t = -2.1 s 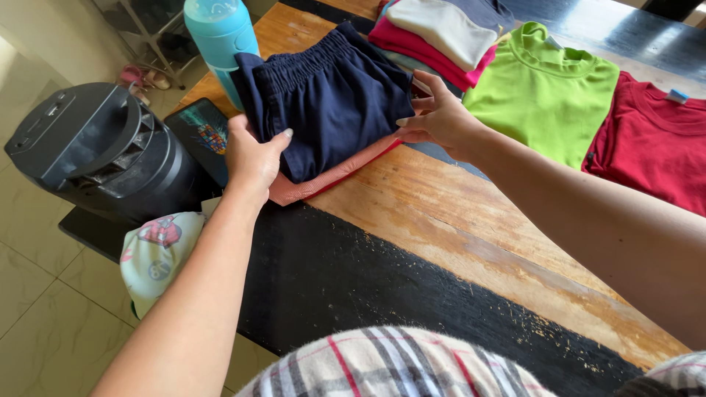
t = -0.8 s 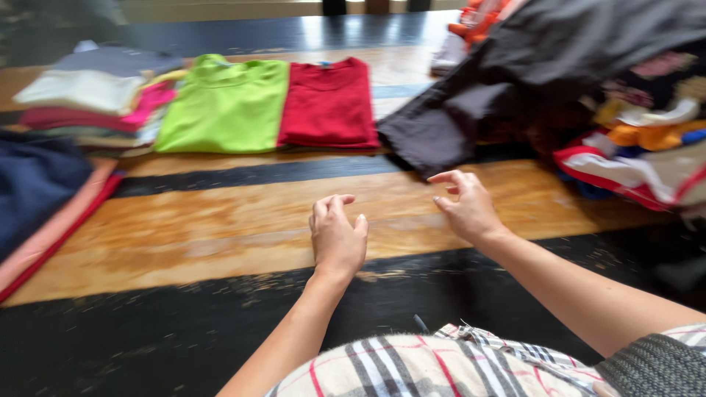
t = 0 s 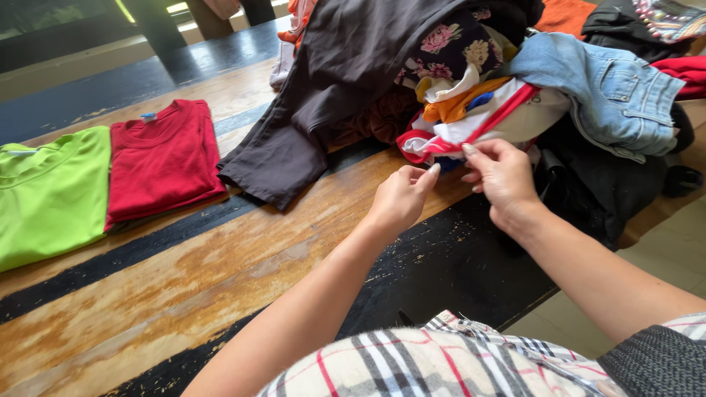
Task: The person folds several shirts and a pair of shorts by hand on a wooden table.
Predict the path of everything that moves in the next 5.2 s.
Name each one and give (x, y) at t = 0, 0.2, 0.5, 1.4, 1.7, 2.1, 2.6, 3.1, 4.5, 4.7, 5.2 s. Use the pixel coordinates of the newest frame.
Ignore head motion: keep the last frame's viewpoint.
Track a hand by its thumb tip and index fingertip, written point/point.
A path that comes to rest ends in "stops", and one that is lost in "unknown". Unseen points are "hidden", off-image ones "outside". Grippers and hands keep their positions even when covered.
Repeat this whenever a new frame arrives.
white and red Coca-Cola halter top: (469, 130) (472, 126) (475, 124) (408, 141) (359, 169) (150, 252) (18, 395) (103, 343) (52, 384) (66, 381) (115, 258)
white shirt with dark lettering: (529, 119) (529, 119) (529, 119) (519, 139) (520, 130) (486, 149) (254, 281) stops
left hand: (436, 168)/(424, 180) (431, 142)/(434, 167) (441, 143)/(438, 157) (256, 165)/(278, 158) (196, 194)/(212, 191) outside outside (120, 368)/(85, 340) outside outside outside
right hand: (470, 149)/(469, 153) (435, 165)/(430, 169) (444, 171)/(435, 170) (490, 141)/(487, 131) (497, 131)/(499, 118) (505, 133)/(509, 122) (365, 193)/(395, 178) (256, 286)/(252, 254) (214, 304)/(188, 251) (246, 293)/(248, 281) (279, 240)/(269, 225)

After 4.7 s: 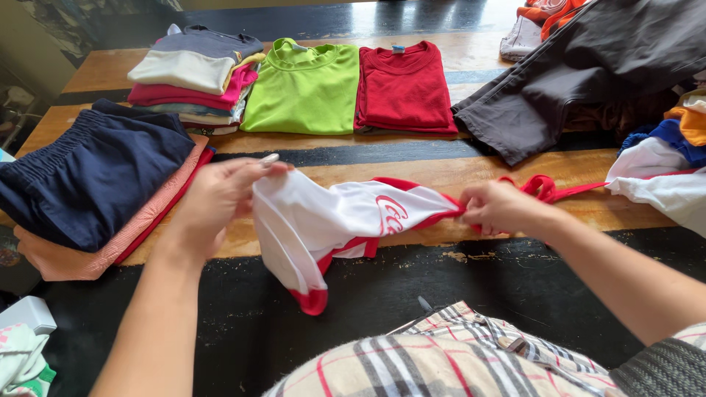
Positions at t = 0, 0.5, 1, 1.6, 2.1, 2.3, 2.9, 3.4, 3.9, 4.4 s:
white and red Coca-Cola halter top: (336, 221) (392, 140) (378, 170) (378, 207) (379, 222) (383, 235) (376, 234) (386, 232) (368, 218) (367, 214)
left hand: (265, 171)/(283, 166) (259, 191)/(278, 183) (350, 187)/(333, 178) (309, 286)/(301, 285) (303, 282)/(299, 277) (288, 255)/(282, 272) (294, 166)/(280, 164) (291, 169)/(278, 168) (323, 174)/(302, 152) (296, 251)/(267, 227)
right hand: (461, 215)/(458, 207) (517, 179)/(513, 162) (468, 201)/(476, 193) (499, 227)/(493, 226) (479, 271)/(473, 269) (473, 232)/(463, 234) (406, 144)/(396, 136) (469, 110)/(458, 129) (401, 169)/(385, 144) (454, 239)/(452, 198)

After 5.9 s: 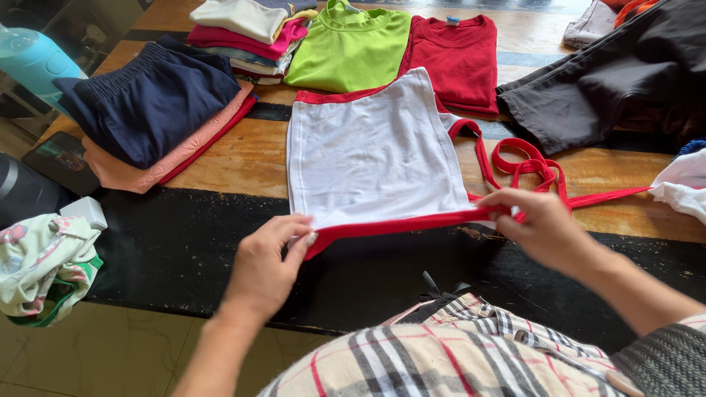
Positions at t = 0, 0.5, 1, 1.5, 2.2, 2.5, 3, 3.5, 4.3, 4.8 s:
white and red Coca-Cola halter top: (377, 163) (380, 234) (374, 213) (385, 147) (364, 189) (365, 192) (313, 191) (293, 186) (302, 195) (410, 202)
left hand: (312, 241)/(310, 236) (296, 200)/(307, 211) (291, 170)/(279, 178) (310, 124)/(301, 104) (260, 190)/(259, 183) (281, 201)/(265, 181) (246, 198)/(227, 171) (412, 157)/(405, 149) (397, 228)/(372, 183) (480, 206)/(485, 198)
right hand: (492, 220)/(482, 208) (466, 171)/(455, 174) (434, 148)/(433, 143) (486, 111)/(476, 93) (517, 186)/(522, 163) (547, 183)/(563, 154) (571, 151)/(571, 147) (442, 189)/(436, 150) (490, 224)/(489, 188) (523, 212)/(520, 191)

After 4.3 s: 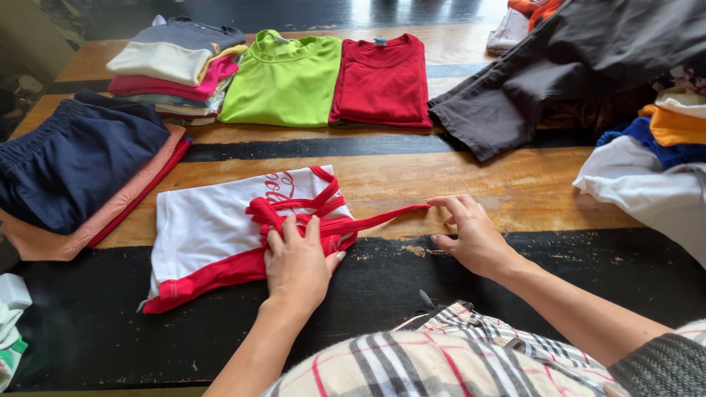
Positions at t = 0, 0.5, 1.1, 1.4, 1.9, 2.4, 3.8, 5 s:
white and red Coca-Cola halter top: (243, 237) (356, 229) (365, 232) (367, 232) (363, 234) (434, 208) (400, 227) (412, 203)
left hand: (343, 257)/(313, 215) (414, 227)/(418, 219) (310, 216)/(301, 206) (333, 198)/(313, 178) (300, 244)/(277, 239) (441, 212)/(430, 172) (333, 261)/(340, 235) (374, 209)/(348, 187)
right hand: (434, 240)/(428, 204) (463, 223)/(457, 204) (433, 200)/(415, 179) (411, 241)/(389, 216) (392, 273)/(371, 239) (460, 171)/(425, 176) (418, 245)/(409, 202) (456, 217)/(469, 179)

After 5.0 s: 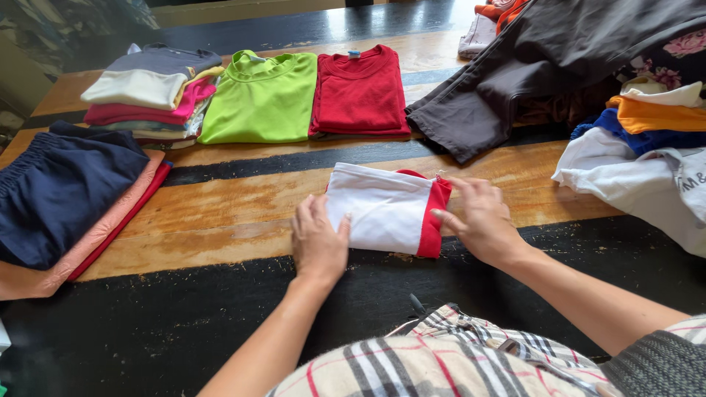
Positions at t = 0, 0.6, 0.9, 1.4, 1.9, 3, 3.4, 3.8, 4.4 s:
white and red Coca-Cola halter top: (386, 210) (381, 207) (357, 209) (344, 210) (294, 197) (104, 56) (125, 71) (115, 71) (115, 71)
left hand: (352, 218)/(326, 198) (327, 198)/(329, 194) (309, 200)/(283, 194) (325, 228)/(323, 220) (267, 219)/(263, 193) (77, 80)/(75, 44) (114, 95)/(104, 90) (123, 117)/(89, 96) (326, 184)/(318, 158)
right hand: (433, 220)/(445, 182) (427, 212)/(425, 216) (423, 226)/(414, 233) (383, 218)/(383, 214) (335, 216)/(334, 185) (150, 90)/(158, 56) (159, 104)/(181, 84) (181, 130)/(195, 105) (366, 163)/(370, 143)

